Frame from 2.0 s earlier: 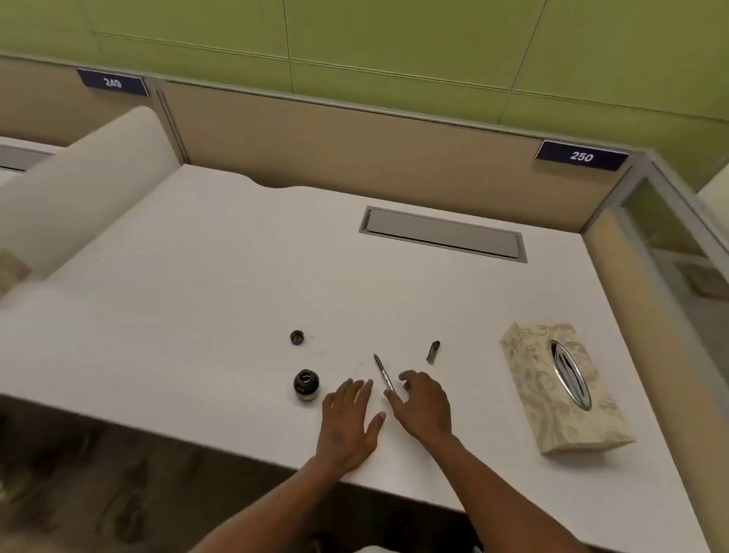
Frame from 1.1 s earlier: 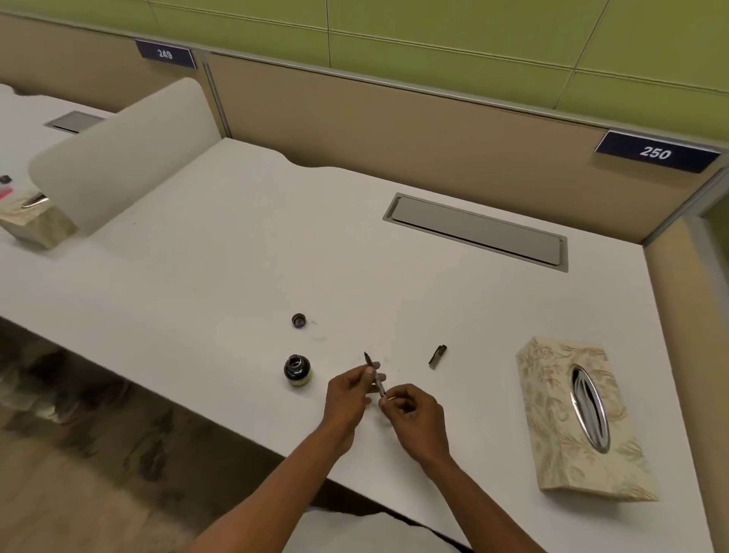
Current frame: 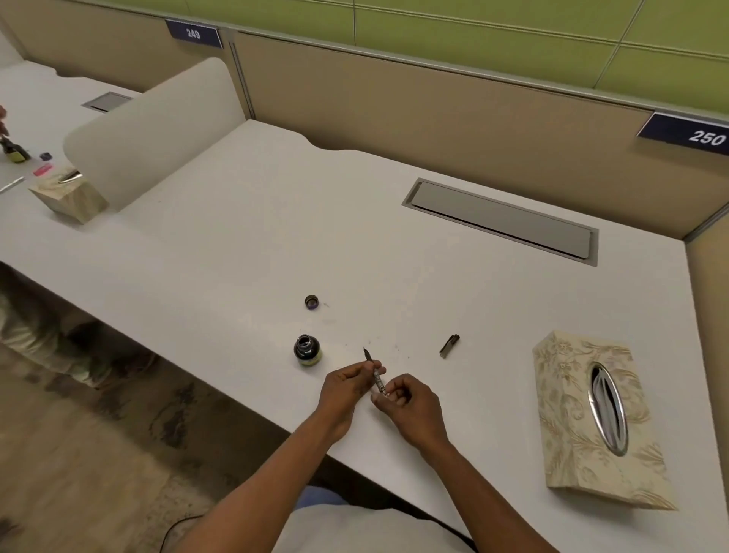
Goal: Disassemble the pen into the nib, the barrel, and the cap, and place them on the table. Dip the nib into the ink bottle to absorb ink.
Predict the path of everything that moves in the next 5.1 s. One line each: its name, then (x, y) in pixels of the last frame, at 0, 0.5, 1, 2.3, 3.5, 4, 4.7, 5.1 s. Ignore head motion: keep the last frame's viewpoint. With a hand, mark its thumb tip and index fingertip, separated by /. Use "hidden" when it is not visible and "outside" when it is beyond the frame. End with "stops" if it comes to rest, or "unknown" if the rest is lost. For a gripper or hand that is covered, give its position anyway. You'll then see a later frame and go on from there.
pen nib section with red-tipped converter: (374, 368) (375, 366) (379, 367) (369, 366) (366, 368) (328, 342) (304, 329) (297, 324)
silver pen barrel: (383, 389) (383, 384) (390, 386) (423, 389) (445, 375) stops
left hand: (372, 365)/(381, 367) (374, 368)/(382, 365) (379, 369)/(385, 365) (361, 351)/(362, 351) (357, 359)/(361, 359) (306, 352)/(306, 343) (308, 334)/(308, 326) (299, 332)/(300, 319)
right hand: (373, 394)/(386, 397) (376, 390)/(386, 393) (382, 387)/(390, 390) (414, 393)/(417, 390) (379, 392)/(385, 379) (359, 351)/(356, 349) (312, 322)/(312, 324) (293, 311)/(292, 308)

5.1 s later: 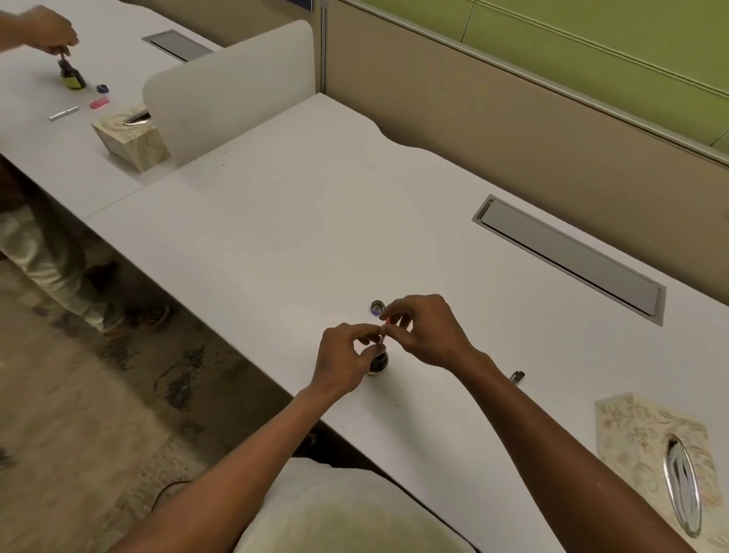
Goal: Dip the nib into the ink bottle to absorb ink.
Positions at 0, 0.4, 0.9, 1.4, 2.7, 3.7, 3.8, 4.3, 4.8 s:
left hand: (381, 345)/(384, 332) (381, 345)/(383, 320) (380, 346)/(375, 309) (379, 345)/(372, 308) (380, 346)/(370, 306) (380, 347)/(370, 306) (379, 346)/(367, 305) (382, 344)/(361, 305) (379, 343)/(361, 306)

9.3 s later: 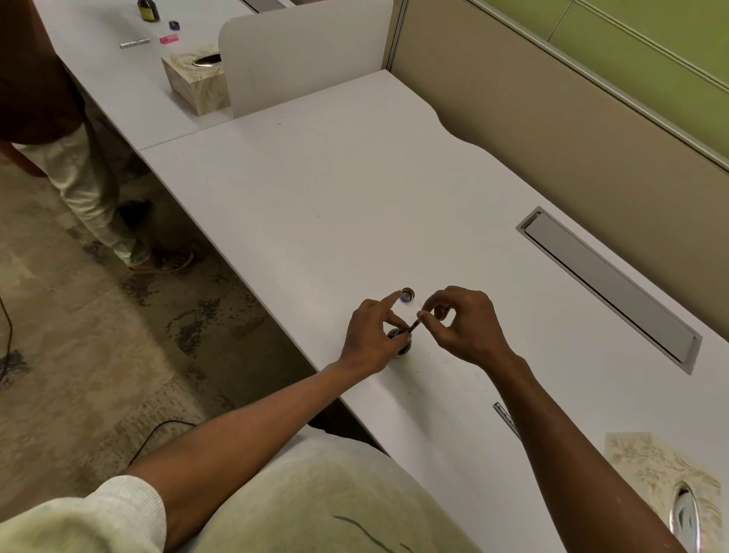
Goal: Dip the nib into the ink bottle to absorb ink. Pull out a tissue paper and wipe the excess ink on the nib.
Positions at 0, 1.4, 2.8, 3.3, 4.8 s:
pen nib section with red-tipped converter: (413, 326) (414, 324) (430, 315) (431, 317) (504, 350)
left hand: (409, 331)/(402, 290) (409, 328)/(404, 288) (418, 323)/(425, 289) (420, 327)/(426, 293) (504, 358)/(507, 341)
right hand: (419, 314)/(426, 316) (418, 309)/(426, 312) (440, 297)/(446, 304) (439, 298)/(444, 305) (699, 519)/(692, 503)

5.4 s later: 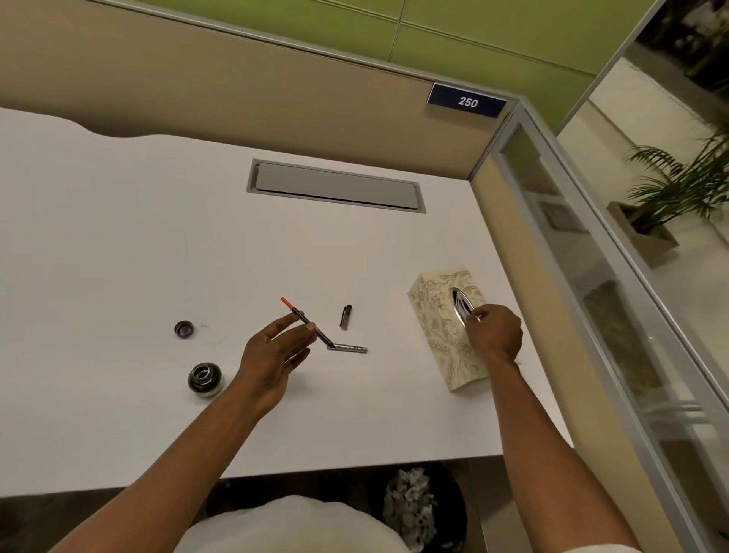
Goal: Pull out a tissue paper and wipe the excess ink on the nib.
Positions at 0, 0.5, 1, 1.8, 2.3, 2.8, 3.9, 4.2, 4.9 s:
pen nib section with red-tipped converter: (308, 323) (310, 320) (317, 321) (310, 326) (310, 329) (322, 330) (315, 332) (312, 332) (302, 335)
white tissue: hidden hidden (473, 321) (478, 332) (480, 325) (489, 330) (405, 338) (388, 355) (328, 361)
left hand: (310, 329)/(306, 313) (313, 326)/(309, 310) (321, 328)/(316, 314) (313, 333)/(308, 318) (312, 334)/(307, 320) (323, 336)/(319, 321) (318, 339)/(313, 324) (314, 338)/(309, 324) (307, 341)/(301, 325)
right hand: (475, 320)/(471, 316) (477, 313)/(472, 318) (488, 313)/(490, 305) (468, 314)/(462, 309) (478, 300)/(483, 313) (495, 316)/(502, 308) (426, 324)/(432, 302) (399, 346)/(396, 330) (346, 353)/(334, 343)

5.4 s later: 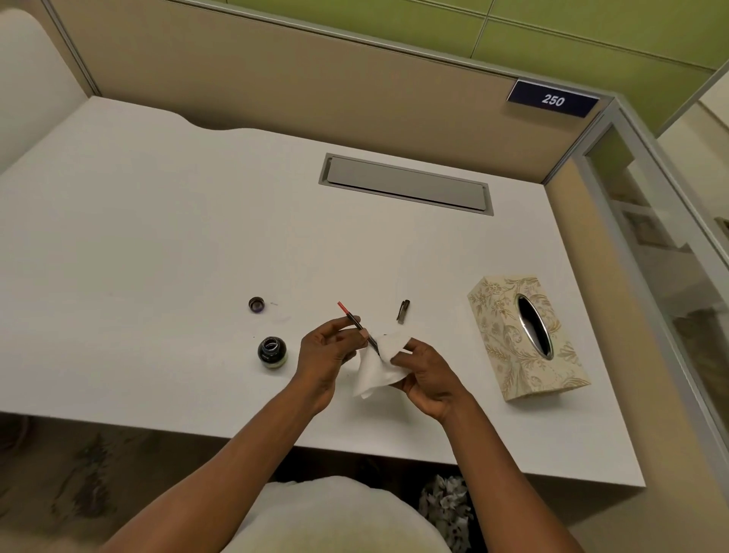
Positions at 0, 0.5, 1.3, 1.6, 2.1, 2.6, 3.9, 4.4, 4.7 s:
white tissue: (379, 365) (381, 361) (391, 366) (392, 361) (380, 362) (375, 360) (384, 355) (395, 352) (391, 347)
right hand: (384, 357)/(374, 340) (388, 356)/(381, 333) (390, 351)/(385, 339) (387, 350)/(393, 342) (387, 348)/(384, 337) (380, 353)/(382, 346) (379, 352)/(382, 343) (395, 352)/(403, 348) (392, 345)/(391, 335)

